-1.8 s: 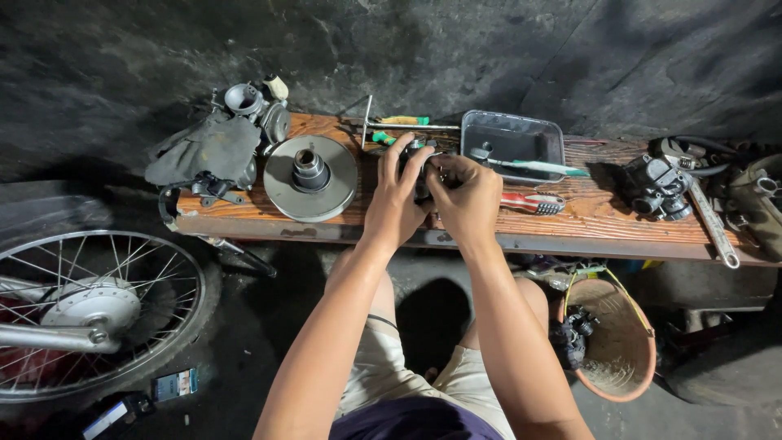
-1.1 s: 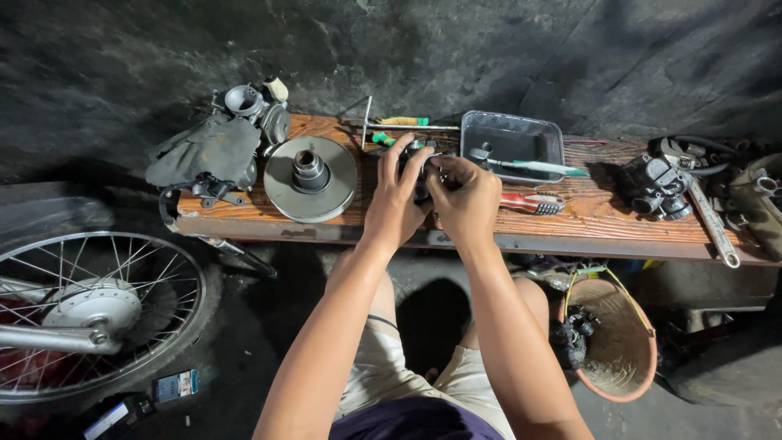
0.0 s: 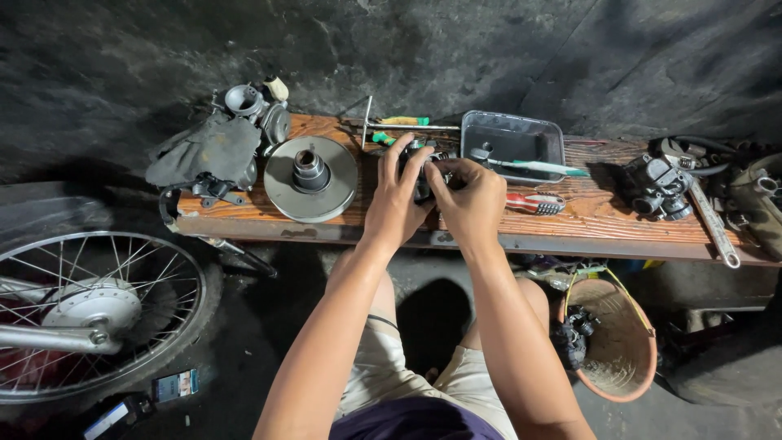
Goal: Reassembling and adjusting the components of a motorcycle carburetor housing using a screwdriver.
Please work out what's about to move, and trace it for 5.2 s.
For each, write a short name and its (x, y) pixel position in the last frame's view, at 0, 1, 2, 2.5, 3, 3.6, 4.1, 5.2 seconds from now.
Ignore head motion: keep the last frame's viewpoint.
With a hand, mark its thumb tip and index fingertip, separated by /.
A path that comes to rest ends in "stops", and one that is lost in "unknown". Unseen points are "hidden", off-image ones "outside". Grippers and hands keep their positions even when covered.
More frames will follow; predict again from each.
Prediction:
left hand: (431, 203)/(432, 151) (431, 201)/(431, 153) (436, 198)/(422, 146) (442, 193)/(413, 144) (442, 191)/(411, 143) (445, 186)/(406, 143) (446, 189)/(412, 143) (453, 186)/(407, 142)
right hand: (430, 168)/(432, 168) (434, 172)/(434, 165) (533, 194)/(522, 202) (502, 206)/(505, 194) (501, 216)/(512, 197) (463, 216)/(465, 206) (484, 195)/(476, 187) (542, 211)/(513, 223)

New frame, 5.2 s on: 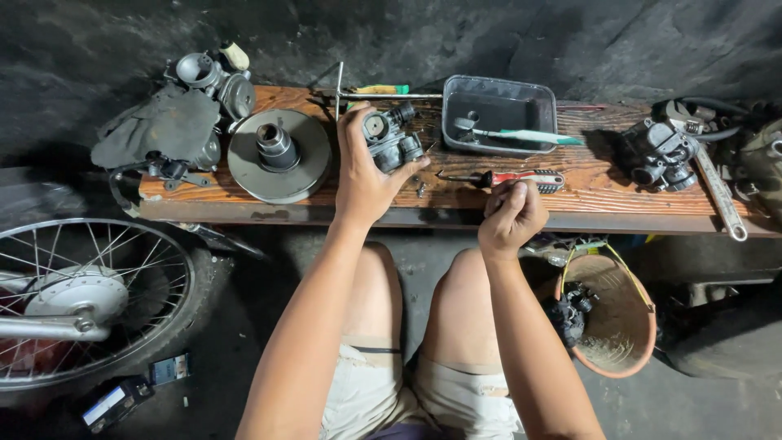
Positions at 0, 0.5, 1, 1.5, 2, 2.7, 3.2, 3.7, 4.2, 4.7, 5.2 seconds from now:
small gray metal carburetor: (391, 138) (380, 135) (383, 135) (384, 139) (376, 135) (404, 112) (392, 131) (370, 119) (380, 124) (395, 119) (404, 122)
left hand: (429, 160)/(375, 111) (415, 161)/(355, 108) (420, 161)/(361, 109) (423, 164)/(368, 109) (395, 152)/(374, 106) (417, 161)/(362, 47) (400, 153)/(386, 90) (401, 133)/(353, 101) (372, 130)/(353, 103) (398, 131)/(374, 93) (393, 127)/(380, 97)
right hand: (528, 185)/(497, 198) (517, 187)/(487, 197) (511, 182)/(485, 195) (503, 170)/(478, 188) (379, 143)/(384, 92) (432, 119)/(429, 95) (436, 125)/(408, 109) (427, 140)/(427, 117) (432, 154)/(428, 138) (552, 139)/(572, 119) (497, 144)/(499, 132)

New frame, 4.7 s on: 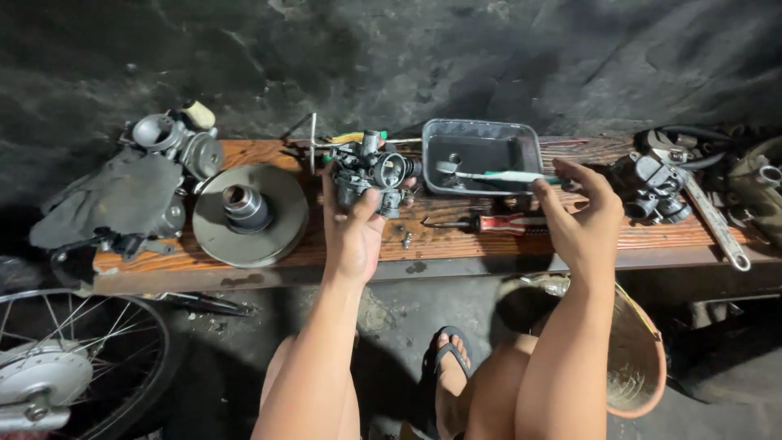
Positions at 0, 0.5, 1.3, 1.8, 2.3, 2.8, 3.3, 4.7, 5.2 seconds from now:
small gray metal carburetor: (370, 176) (380, 180) (350, 189) (356, 191) (356, 195) (362, 194) (355, 194) stops
screwdriver with stars-and-stripes handle: (496, 224) (495, 222) (493, 220) (445, 226) (442, 228) (451, 232) (450, 222) (451, 220) (457, 214)
left hand: (374, 189)/(347, 149) (368, 186)/(353, 154) (331, 184)/(338, 162) (370, 195)/(331, 174) (374, 197)/(332, 179) (381, 196)/(343, 181) (375, 193)/(333, 178) stops
right hand: (539, 183)/(558, 161) (482, 193)/(484, 182) (495, 233)/(496, 215) (457, 228)/(445, 217) (455, 230)/(443, 228) (462, 227)/(450, 218) (466, 221)/(472, 204) (469, 221)/(479, 210) (502, 208)/(487, 200)

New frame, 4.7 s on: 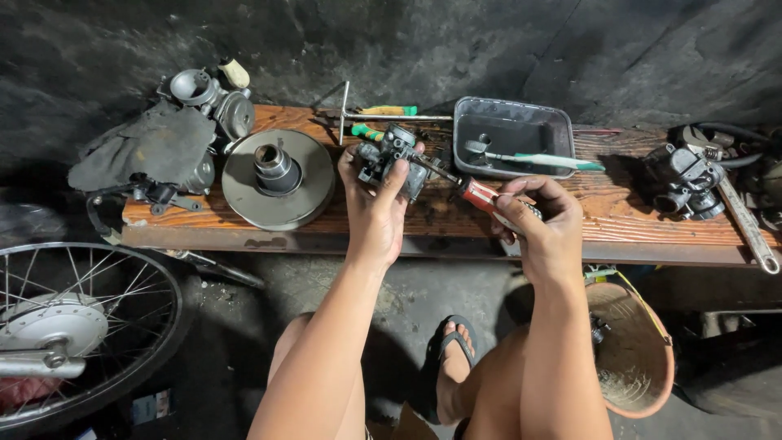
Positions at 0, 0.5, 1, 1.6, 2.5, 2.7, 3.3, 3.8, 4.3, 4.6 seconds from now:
small gray metal carburetor: (391, 164) (389, 163) (387, 161) (380, 153) stops
screwdriver with stars-and-stripes handle: (481, 197) (488, 190) (485, 197) (480, 184) (482, 182) (481, 184) (478, 187) (478, 186) (480, 183) (481, 178)
right hand: (500, 198)/(510, 189) (536, 187)/(519, 180) (527, 184)/(500, 190) (470, 197)/(526, 157) (490, 205)/(541, 156) (509, 191)/(534, 158) (530, 185)/(534, 159) (525, 183)/(533, 159) (485, 201)/(538, 157) (499, 193)/(538, 157)

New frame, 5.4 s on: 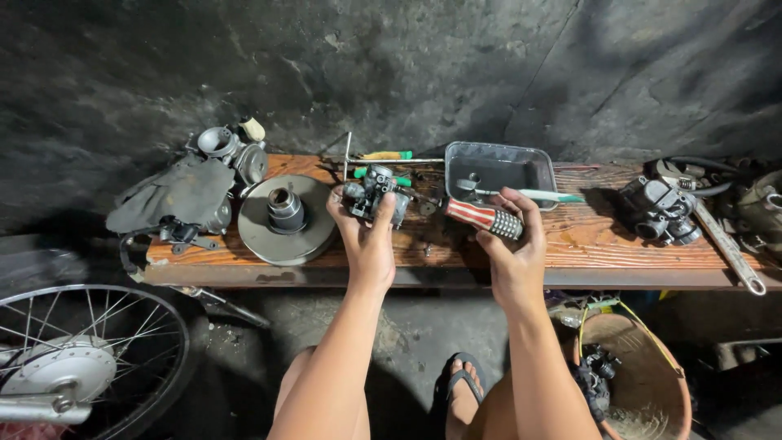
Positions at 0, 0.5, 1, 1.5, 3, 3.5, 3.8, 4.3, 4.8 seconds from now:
small gray metal carburetor: (375, 197) (376, 198) (374, 197) (387, 195) (394, 189) (404, 189) (403, 189) (401, 190) (392, 190)
screwdriver with stars-and-stripes handle: (467, 213) (467, 216) (466, 212) (475, 210) (517, 229) (499, 229) (474, 227) stops
left hand: (394, 189)/(353, 184) (390, 193)/(352, 188) (388, 189)/(351, 185) (359, 187)/(355, 187) (364, 179)/(386, 170) (387, 191)/(393, 179) (383, 188)/(389, 174) (387, 191)/(383, 177) (385, 185)/(370, 179)
right hand: (481, 225)/(506, 192) (498, 215)/(501, 196) (472, 227)/(508, 191) (484, 227)/(517, 194) (525, 238)/(550, 220) (516, 233)/(534, 227) (499, 232)/(514, 227) (490, 231)/(510, 229) (490, 229)/(508, 227)

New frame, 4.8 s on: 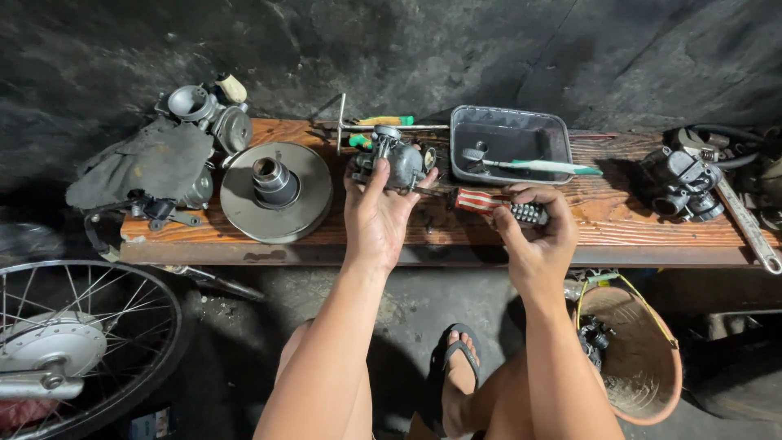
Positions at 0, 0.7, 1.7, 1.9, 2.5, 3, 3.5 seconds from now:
screwdriver with stars-and-stripes handle: (478, 202) (473, 203) (494, 200) (498, 200) (492, 200) stops
left hand: (385, 156)/(368, 149) (390, 157)/(357, 155) (414, 172)/(373, 144) (417, 170)/(375, 142) (407, 158)/(369, 150) (406, 159)/(370, 152) (402, 162)/(369, 157)
right hand: (500, 206)/(520, 203) (489, 204)/(512, 203) (525, 192)/(535, 195) (532, 191)/(544, 192) (525, 190)/(536, 191) (516, 192)/(528, 193) (506, 197)/(525, 197)

